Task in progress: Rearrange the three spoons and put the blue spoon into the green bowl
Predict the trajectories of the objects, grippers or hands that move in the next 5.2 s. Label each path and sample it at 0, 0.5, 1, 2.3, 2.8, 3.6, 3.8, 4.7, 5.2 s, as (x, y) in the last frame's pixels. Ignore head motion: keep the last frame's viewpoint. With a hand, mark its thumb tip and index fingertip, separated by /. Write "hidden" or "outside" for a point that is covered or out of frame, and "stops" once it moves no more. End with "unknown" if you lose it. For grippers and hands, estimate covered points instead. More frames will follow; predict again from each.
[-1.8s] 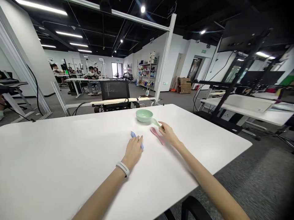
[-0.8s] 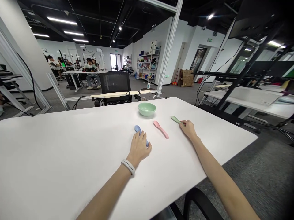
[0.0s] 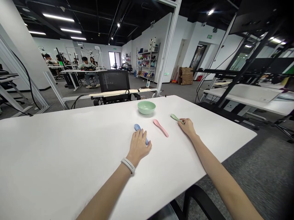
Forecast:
blue spoon: (142, 133) (142, 133) (142, 133) (142, 133) (142, 133) (142, 133) (142, 133) (145, 120) (146, 107)
left hand: (149, 141)/(147, 132) (151, 141)/(148, 131) (149, 140)/(147, 132) (151, 139)/(146, 128) (74, 139)/(70, 132) (61, 152)/(60, 146) stops
right hand: (179, 121)/(179, 120) (178, 121)/(179, 120) (179, 121)/(179, 120) (179, 119)/(180, 117) (166, 119)/(163, 115) (163, 122)/(160, 121) (163, 122)/(159, 121) (146, 122)/(143, 117) (148, 107)/(148, 104)

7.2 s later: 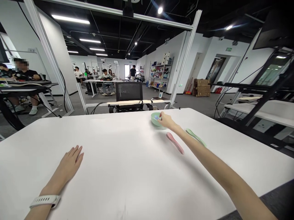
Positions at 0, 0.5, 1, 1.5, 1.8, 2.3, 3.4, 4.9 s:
blue spoon: (158, 119) (149, 145) stops
green spoon: (195, 136) (195, 136) (195, 136) (192, 133) (176, 138) stops
pink spoon: (175, 142) (175, 142) (176, 137) (196, 133) (180, 137) (184, 134) (195, 136) (195, 136)
right hand: (159, 119)/(159, 117) (150, 147)/(148, 146) (176, 136)/(177, 138) (193, 136)/(195, 139) (176, 142)/(185, 143) (180, 135)/(186, 137) (180, 127)/(181, 124) (152, 162)/(147, 144)

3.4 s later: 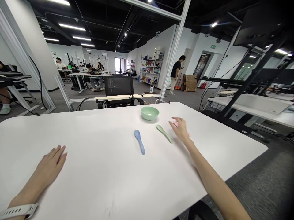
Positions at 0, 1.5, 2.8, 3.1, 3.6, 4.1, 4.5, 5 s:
right hand: (168, 120)/(170, 118) (142, 156)/(137, 138) (142, 155)/(136, 138) (141, 156)/(136, 138) (164, 131)/(163, 131) (161, 130)/(166, 136) (160, 130)/(166, 136) (154, 130)/(152, 131)

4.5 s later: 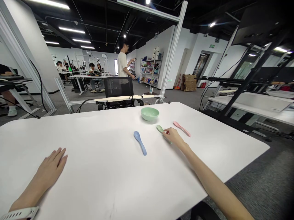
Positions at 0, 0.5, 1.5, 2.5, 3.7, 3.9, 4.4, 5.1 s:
blue spoon: (140, 142) (140, 142) (140, 142) (140, 142) (140, 142) (140, 142) (143, 134) (151, 115)
right hand: (160, 130)/(166, 137) (155, 131)/(153, 132) (146, 144)/(142, 146) (147, 142)/(144, 143) (167, 127)/(163, 124) (157, 127)/(154, 125) (145, 137)/(142, 131) (153, 112)/(153, 110)

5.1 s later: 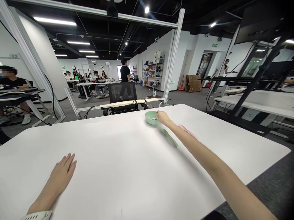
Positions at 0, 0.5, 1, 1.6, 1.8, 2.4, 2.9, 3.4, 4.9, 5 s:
blue spoon: (155, 119) (157, 120) (157, 120) (155, 118) (157, 111) (166, 129) (145, 137) (153, 132) (168, 137) (168, 137)
green spoon: (170, 137) (170, 137) (170, 137) (170, 137) (170, 137) (166, 135) (147, 143) (149, 146) stops
right hand: (157, 116)/(157, 114) (173, 133)/(168, 130) (168, 120)/(165, 119) (155, 118)/(155, 118) (159, 111)/(158, 110) (170, 137)/(170, 138) (148, 145)/(150, 145) (155, 136)/(156, 141) (169, 136)/(170, 138) (170, 136)/(171, 138)

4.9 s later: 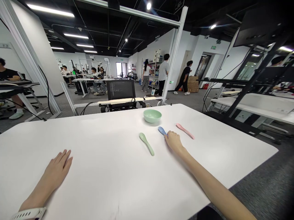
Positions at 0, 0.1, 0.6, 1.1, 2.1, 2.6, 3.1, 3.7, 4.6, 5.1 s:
blue spoon: (165, 135) (165, 135) (166, 135) (167, 136) (167, 136) (166, 134) (159, 114) (156, 118) (156, 118) (154, 117)
right hand: (167, 135)/(168, 136) (167, 135)/(168, 137) (167, 134)/(168, 137) (169, 129)/(168, 129) (169, 131)/(165, 129) (165, 135)/(165, 132) (161, 115)/(159, 112) (163, 115)/(162, 113) (161, 115)/(159, 115) (154, 117)/(154, 116)

